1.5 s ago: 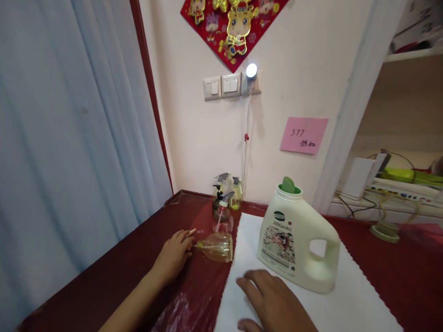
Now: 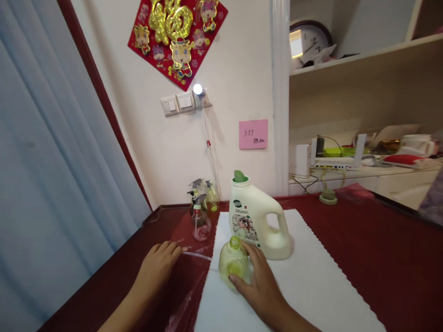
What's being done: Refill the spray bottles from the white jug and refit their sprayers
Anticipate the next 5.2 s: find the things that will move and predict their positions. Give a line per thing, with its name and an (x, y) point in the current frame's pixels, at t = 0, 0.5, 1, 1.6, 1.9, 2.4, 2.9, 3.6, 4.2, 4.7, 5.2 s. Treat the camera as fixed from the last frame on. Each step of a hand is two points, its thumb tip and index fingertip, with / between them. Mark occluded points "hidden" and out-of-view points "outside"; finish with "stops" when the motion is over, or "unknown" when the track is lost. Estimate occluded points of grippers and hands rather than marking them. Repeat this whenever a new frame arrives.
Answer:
translucent yellow-green bottle: (234, 264) (231, 268) (231, 270) (233, 266) (235, 262) (238, 260) (240, 259) (231, 250) (246, 239) (249, 237) (252, 238)
white jug with green spout: (255, 219) (255, 219) (255, 219) (255, 219) (255, 219) (255, 219) (255, 219) (253, 219) (293, 224) (291, 224) (308, 230)
left hand: (170, 255)/(182, 252) (175, 259)/(185, 258) (180, 264)/(194, 255) (239, 276)/(228, 241) (243, 273)/(232, 240) (250, 267)/(239, 228) (243, 255)/(235, 235) (240, 247)/(230, 230) (252, 243)/(243, 220) (256, 244)/(244, 222) (255, 246)/(246, 225)
right hand: (235, 274)/(239, 244) (234, 283)/(236, 248) (233, 285)/(234, 248) (235, 280)/(237, 249) (238, 276)/(239, 244) (236, 278)/(241, 243) (245, 272)/(241, 247) (261, 203)/(267, 199) (305, 212)/(313, 207) (305, 210)/(310, 220) (311, 206)/(322, 211)

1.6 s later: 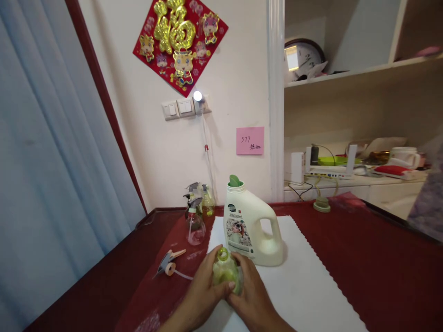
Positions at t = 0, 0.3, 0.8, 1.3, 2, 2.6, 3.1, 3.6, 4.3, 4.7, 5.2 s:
translucent yellow-green bottle: (226, 272) (228, 268) (231, 266) (234, 265) (225, 256) (240, 244) (243, 243) (247, 244) stops
white jug with green spout: (249, 225) (249, 225) (249, 225) (249, 225) (247, 224) (285, 230) (283, 229) (299, 236) (310, 239) (309, 236) (308, 233)
left hand: (232, 282)/(221, 246) (235, 279)/(226, 245) (242, 272)/(233, 233) (236, 261)/(230, 240) (233, 253)/(225, 234) (246, 248)/(238, 225) (249, 250)/(239, 227) (248, 252)/(241, 230) (249, 252)/(242, 231) stops
right hand: (227, 286)/(230, 254) (231, 282)/(233, 250) (229, 285)/(235, 248) (238, 278)/(234, 252) (255, 208)/(261, 205) (296, 218)/(305, 213) (297, 215)/(302, 226) (302, 211)/(312, 217) (293, 239)/(314, 238) (291, 240)/(312, 237) (289, 238)/(307, 229)

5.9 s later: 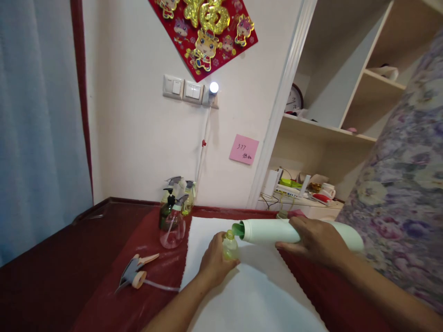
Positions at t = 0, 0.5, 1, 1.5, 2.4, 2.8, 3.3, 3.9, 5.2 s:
white jug with green spout: (296, 236) (296, 232) (296, 231) (296, 230) (299, 229) stops

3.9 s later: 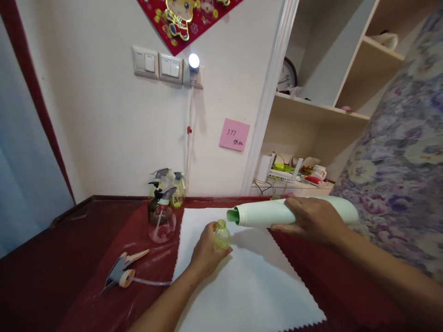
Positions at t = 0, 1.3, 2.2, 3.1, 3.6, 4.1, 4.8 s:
white jug with green spout: (291, 214) (290, 214) (271, 209) (243, 201) stops
right hand: (272, 223)/(290, 215) (272, 224)/(287, 216) (270, 201)/(279, 204) (258, 203)/(257, 206) (272, 243)/(272, 237) (283, 242)/(278, 235) (182, 259)/(181, 253)

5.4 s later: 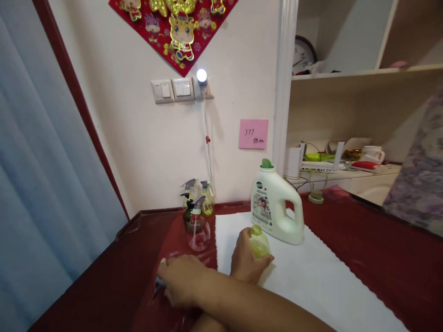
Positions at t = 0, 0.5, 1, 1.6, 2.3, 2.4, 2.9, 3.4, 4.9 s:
translucent yellow-green bottle: (259, 244) (258, 243) (258, 243) (258, 243) (257, 244) (257, 245) (256, 244) (257, 245) (259, 234)
grey and peach trigger sprayer: (162, 277) (289, 171) (264, 185) (256, 210) (256, 216) (256, 216) (254, 217) (254, 219) (251, 213)
left hand: (270, 259)/(254, 232) (269, 255)/(253, 229) (268, 252)/(253, 228) (270, 252)/(255, 229) (269, 251)/(256, 230) (270, 251)/(256, 229) (269, 252)/(254, 229) (270, 252)/(258, 228) (270, 221)/(257, 215)
right hand: (163, 294)/(159, 277) (283, 181)/(290, 170) (263, 194)/(266, 183) (258, 220)/(260, 212) (258, 226)/(260, 220) (257, 226)/(259, 220) (256, 228)/(259, 222) (256, 226)/(259, 222) (247, 237)/(256, 214)

